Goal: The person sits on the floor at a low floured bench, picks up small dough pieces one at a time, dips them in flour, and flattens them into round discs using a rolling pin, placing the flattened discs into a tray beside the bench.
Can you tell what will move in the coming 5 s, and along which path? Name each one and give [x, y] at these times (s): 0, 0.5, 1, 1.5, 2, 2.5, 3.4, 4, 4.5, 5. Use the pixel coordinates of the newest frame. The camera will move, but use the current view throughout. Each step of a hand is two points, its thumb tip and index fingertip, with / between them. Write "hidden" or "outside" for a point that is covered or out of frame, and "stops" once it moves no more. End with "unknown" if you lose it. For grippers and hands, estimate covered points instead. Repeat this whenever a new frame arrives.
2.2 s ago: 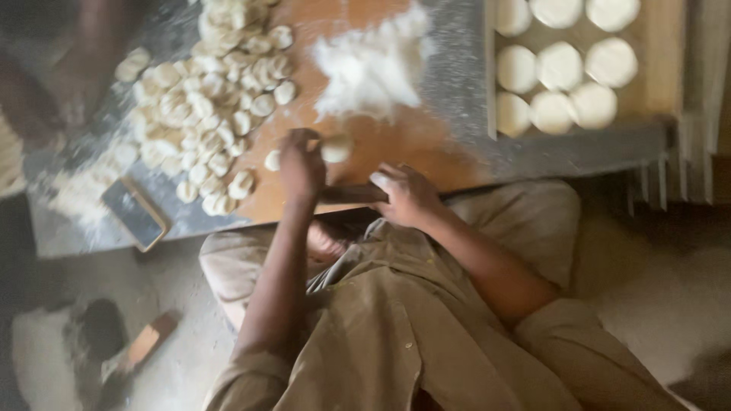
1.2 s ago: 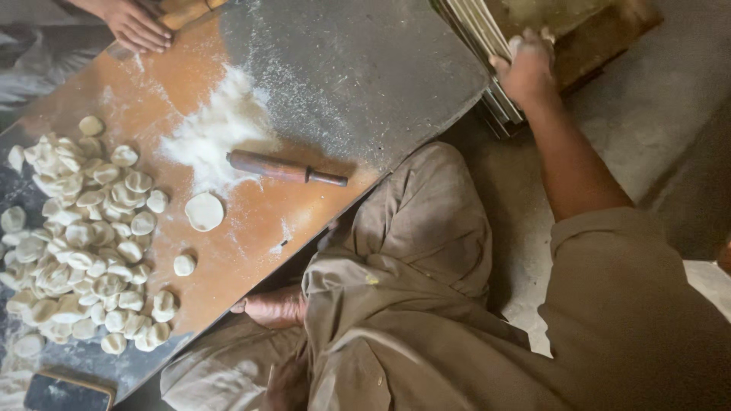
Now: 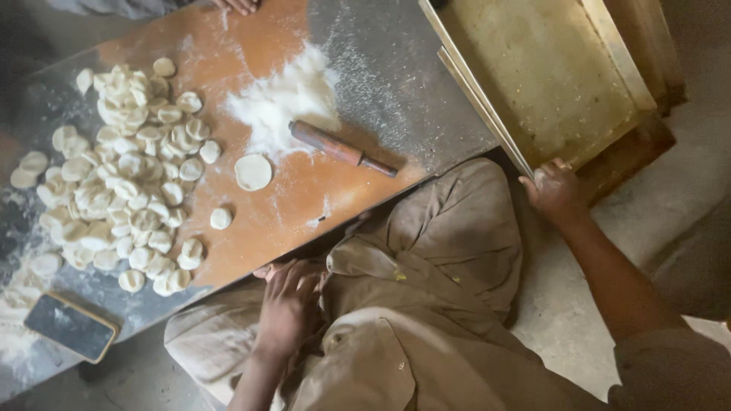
dark wooden rolling pin: [340, 148] [340, 148] [340, 148] [340, 148] [340, 148] [340, 148] [340, 148] [340, 148] [325, 155] [287, 204]
pair of stacked metal baking trays: [543, 80] [492, 48] [456, 65] [441, 45] [415, 44] [446, 72] [455, 24] [464, 53] [435, 51] [435, 51]
dough piece: [252, 172] [252, 172] [252, 172] [252, 172] [252, 172] [252, 172] [252, 172] [252, 172] [252, 172] [301, 156]
left hand: [316, 299]/[318, 280] [364, 272]/[361, 251] [365, 265]/[363, 251] [352, 268]/[351, 255] [335, 259]/[333, 239] [365, 258]/[361, 243] [350, 254]/[350, 244] [241, 169]/[233, 163] [223, 179]/[218, 184] [287, 121]/[283, 118]
right hand: [519, 177]/[538, 181] [433, 94]/[449, 100] [393, 93]/[412, 99] [416, 126]/[438, 103] [436, 132]/[461, 111] [428, 121]/[454, 101] [416, 120]/[426, 110] [399, 119]/[418, 98] [330, 171]/[338, 159] [300, 203]/[293, 190]

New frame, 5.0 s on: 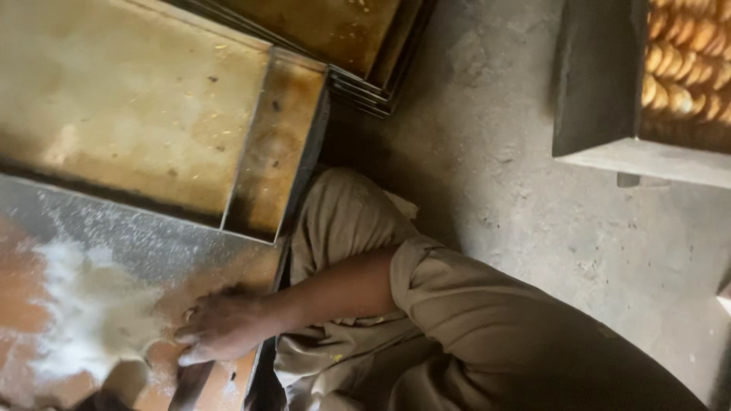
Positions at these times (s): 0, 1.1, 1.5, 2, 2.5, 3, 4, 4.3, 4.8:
dark wooden rolling pin: [194, 374] [197, 370] [198, 368] [186, 345] [171, 316] [233, 370] [207, 351] [233, 369] [219, 374]
dough piece: [126, 379] [193, 188] stops
dough piece: hidden hidden hidden hidden hidden [143, 346] [182, 356] [201, 363] [163, 391]
left hand: [68, 377]/[67, 371] [172, 292]/[158, 284] outside outside outside [189, 357]/[147, 353] [161, 350]/[141, 349] [189, 356]/[179, 352] [176, 385]/[166, 391]
right hand: [206, 356]/[189, 353] [210, 361]/[198, 349] [214, 365]/[191, 343] [202, 351]/[175, 333] [202, 308]/[184, 289] [249, 356]/[219, 356] [219, 347]/[205, 329] [250, 358]/[218, 355] [237, 363]/[215, 353]

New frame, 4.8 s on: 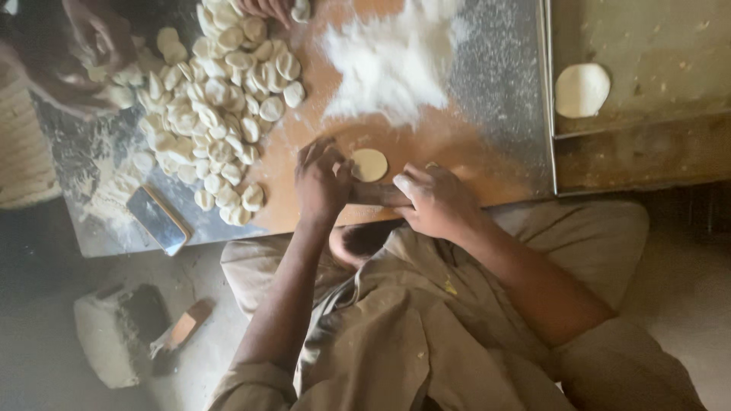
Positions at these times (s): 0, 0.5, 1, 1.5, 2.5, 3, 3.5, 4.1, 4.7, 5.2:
dark wooden rolling pin: [383, 195] [384, 174] [382, 194] [367, 201] [384, 206] [389, 215] [385, 170] [388, 203] [383, 184] [376, 199]
dough piece: [368, 164] [368, 164] [398, 134] [635, 84] stops
dough piece: hidden hidden hidden hidden hidden [388, 116] [376, 157] [369, 173] [371, 166] [365, 169]
left hand: [347, 159]/[340, 154] [353, 139]/[351, 128] [386, 113]/[387, 116] [509, 119]/[525, 91] [329, 140]/[331, 130] [386, 157]/[385, 123] [359, 131]/[340, 100] [356, 168]/[354, 160] [353, 136]/[351, 134] [368, 151]/[367, 150]
right hand: [400, 207]/[403, 184] [397, 191]/[405, 166] [409, 192]/[397, 177] [393, 203]/[394, 178] [404, 212]/[398, 192] [409, 214]/[402, 196] [396, 179]/[404, 164] [410, 209]/[411, 188] [394, 201]/[404, 177] [399, 200]/[387, 180]

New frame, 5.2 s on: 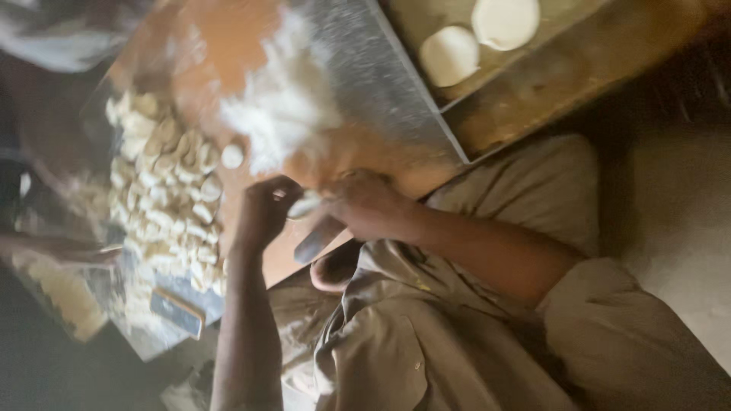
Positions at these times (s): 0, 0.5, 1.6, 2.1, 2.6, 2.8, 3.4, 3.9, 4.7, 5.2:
dark wooden rolling pin: [328, 228] hidden [335, 221] [337, 228] [325, 180] [338, 207] [320, 185] [330, 224] [338, 193] [329, 205]
dough piece: [305, 205] hidden hidden hidden outside stops
dough piece: [232, 156] [232, 156] [276, 172] [290, 169] [313, 200] [312, 190] [308, 203] [311, 199] [385, 22] [385, 22]
right hand: [351, 219]/[331, 206] [345, 223]/[331, 207] [360, 215]/[341, 199] [360, 229]/[344, 201] [329, 189]/[334, 167] [355, 210]/[345, 191] [330, 203]/[335, 180] [353, 215]/[338, 201] [360, 190]/[359, 176] [348, 204]/[342, 182]

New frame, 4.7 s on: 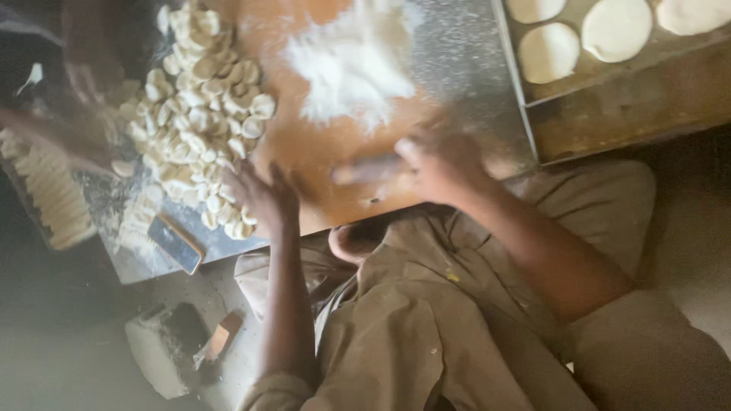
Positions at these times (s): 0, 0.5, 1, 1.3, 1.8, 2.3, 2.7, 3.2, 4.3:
dark wooden rolling pin: [386, 168] [375, 177] [373, 199] [374, 201] [381, 206] [375, 175] [377, 181] [378, 160] hidden
dough piece: hidden [260, 205] [269, 197] [313, 167] [325, 172] [338, 179] stops
left hand: [283, 160]/[246, 153] [269, 193]/[270, 183] [276, 196]/[269, 193] [303, 152]/[306, 141] [383, 155]/[369, 117] [350, 150]/[328, 122] [347, 153]/[338, 139] [342, 113]/[330, 97] [560, 44]/[603, 11]
right hand: [410, 170]/[412, 156] [395, 181]/[395, 157] [399, 203]/[386, 179] [402, 198]/[389, 177] [406, 207]/[387, 183] [389, 185]/[389, 162] [395, 193]/[391, 158] [389, 177]/[393, 149] [394, 197]/[385, 181]

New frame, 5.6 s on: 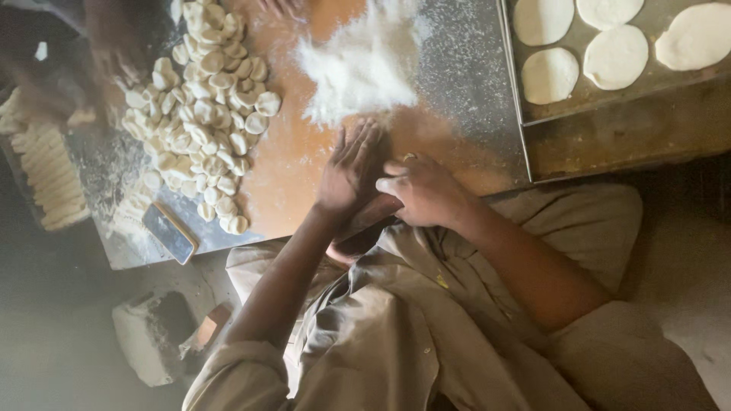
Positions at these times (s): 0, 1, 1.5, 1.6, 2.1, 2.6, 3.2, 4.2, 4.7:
dark wooden rolling pin: [377, 210] [374, 165] [372, 201] [371, 202] [381, 175] [391, 149] [371, 205] [375, 159] [378, 198]
dough piece: [375, 119] [364, 180] [381, 143] [450, 63] hidden hidden outside outside hidden
dough piece: hidden hidden hidden hidden hidden hidden [332, 134] [363, 175] [368, 172]
left hand: [382, 163]/[376, 129] [341, 103]/[327, 82] [376, 127]/[374, 126] [422, 75]/[423, 72] [521, 118]/[525, 81] [258, 149]/[245, 133] [324, 147]/[331, 132] [353, 111]/[324, 80] [358, 171]/[362, 156]
right hand: [399, 206]/[385, 190] [383, 172]/[397, 150] [406, 196]/[392, 185] [404, 197]/[388, 186] [398, 206]/[388, 187] [412, 168]/[418, 137] [398, 205]/[384, 183] [380, 174]/[395, 147] [403, 199]/[394, 180]

